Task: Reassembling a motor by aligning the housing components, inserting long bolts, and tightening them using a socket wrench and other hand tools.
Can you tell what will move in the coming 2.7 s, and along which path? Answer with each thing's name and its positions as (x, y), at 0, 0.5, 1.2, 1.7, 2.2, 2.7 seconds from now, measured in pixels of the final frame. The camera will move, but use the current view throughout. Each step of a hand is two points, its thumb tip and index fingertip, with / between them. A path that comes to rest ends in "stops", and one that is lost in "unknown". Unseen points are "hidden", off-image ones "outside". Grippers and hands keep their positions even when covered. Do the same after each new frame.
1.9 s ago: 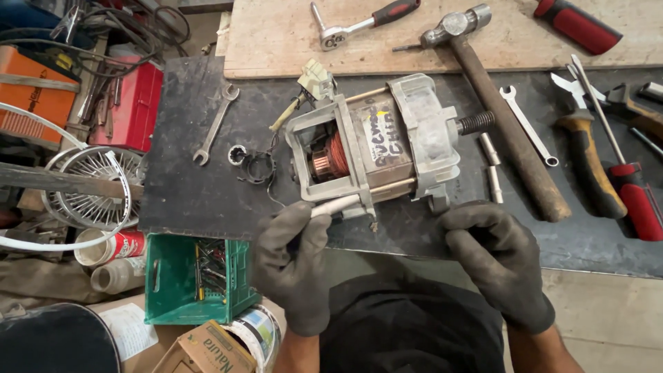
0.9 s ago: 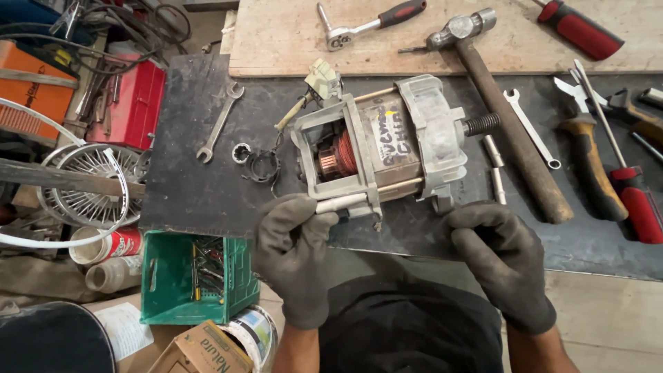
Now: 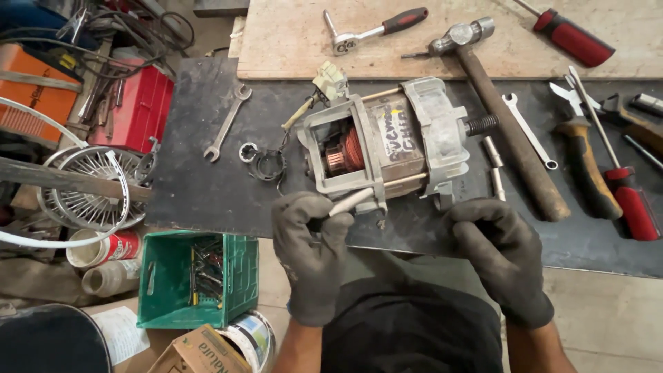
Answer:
slim deep steel socket: (351, 202) (503, 225) (532, 196) (545, 190) stops
left hand: (344, 217)/(326, 213) (497, 241)/(473, 249) (531, 224)/(516, 218) (530, 222)/(522, 219) (643, 261)/(643, 238) outside
right hand: (461, 226)/(457, 216) (532, 267)/(535, 263) outside outside outside outside

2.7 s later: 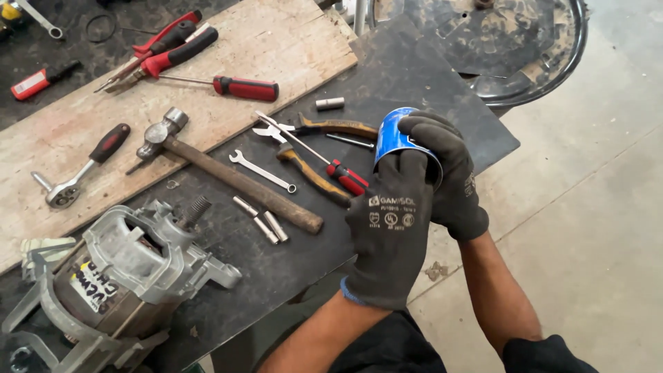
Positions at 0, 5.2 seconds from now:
left hand: (426, 180)/(419, 155) outside/(55, 370)

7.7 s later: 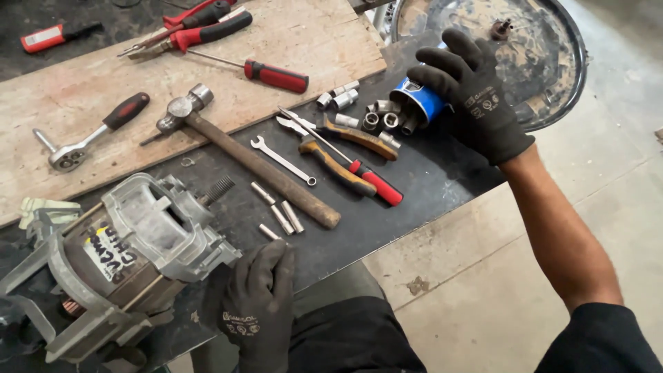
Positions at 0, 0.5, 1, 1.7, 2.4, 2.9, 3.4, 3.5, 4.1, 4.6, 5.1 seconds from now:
blue tin can: (423, 95) (426, 85) (419, 69) (411, 65) (409, 65) (408, 59) stops
thick deep chrome socket: (345, 88) (345, 88) (345, 88) (345, 88) (345, 88) (345, 88) (324, 125) (319, 135) (271, 222) outside (54, 367)
left hand: (291, 249)/(285, 247) (286, 247)/(278, 246) (284, 246)/(276, 246) (284, 245)/(275, 245) (282, 245)/(275, 245) (284, 249)/(284, 248) (282, 258)/(279, 252) (283, 258)/(278, 251) (261, 293)/(247, 263) outside/(163, 351) outside
right hand: (421, 96)/(414, 72) (445, 100)/(433, 58) (435, 99)/(432, 55) (418, 119)/(432, 56) (423, 100)/(432, 65) (409, 85)/(410, 70) (346, 87)/(343, 88) (347, 95)/(341, 89) (276, 197)/(254, 203) (163, 333)/(147, 287) (258, 258)/(249, 243)

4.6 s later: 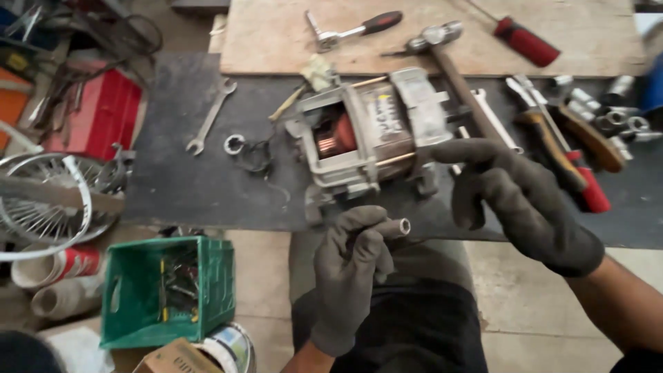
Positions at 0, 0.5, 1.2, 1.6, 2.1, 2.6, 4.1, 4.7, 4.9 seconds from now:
blue tin can: (654, 93) (654, 93) (654, 93) (654, 93) (654, 93) (654, 93) outside outside outside
thick deep chrome socket: (392, 228) (340, 176) (347, 172) (348, 172) (347, 175) (334, 191) hidden hidden hidden
bunch of assorted chrome sockets: (613, 116) (613, 116) (613, 116) (613, 116) (613, 116) (613, 116) (582, 105) (613, 111) (646, 96)
left hand: (372, 230)/(380, 214) (334, 188)/(317, 181) (345, 183)/(328, 187) (344, 183)/(327, 186) (346, 187)/(335, 193) (345, 192)/(327, 190) (630, 151)/(631, 117) (646, 131)/(629, 117) outside
right hand: (490, 181)/(441, 150) (498, 182)/(474, 170) (504, 184)/(478, 177) (503, 183)/(477, 177) (502, 186)/(478, 180) (584, 212)/(557, 203) outside outside outside

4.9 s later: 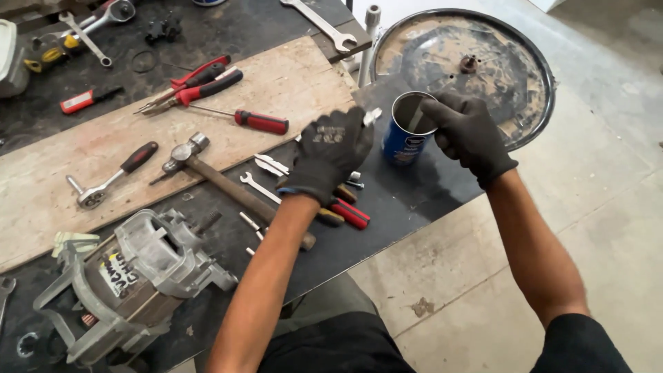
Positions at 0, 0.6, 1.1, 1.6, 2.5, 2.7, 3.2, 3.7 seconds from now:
blue tin can: (410, 127) (400, 130) (392, 132) (392, 132) (392, 132) (392, 132) (406, 135) (390, 129)
bunch of assorted chrome sockets: (365, 120) (333, 154) hidden hidden (318, 134) (328, 119) (413, 100) (388, 129)
left hand: (375, 130)/(360, 119) (419, 107)/(397, 101) (366, 140)/(350, 128) (336, 158)/(324, 157) (315, 146)/(321, 125) (317, 130)/(332, 105) (414, 115)/(423, 89) (357, 100)/(355, 80)

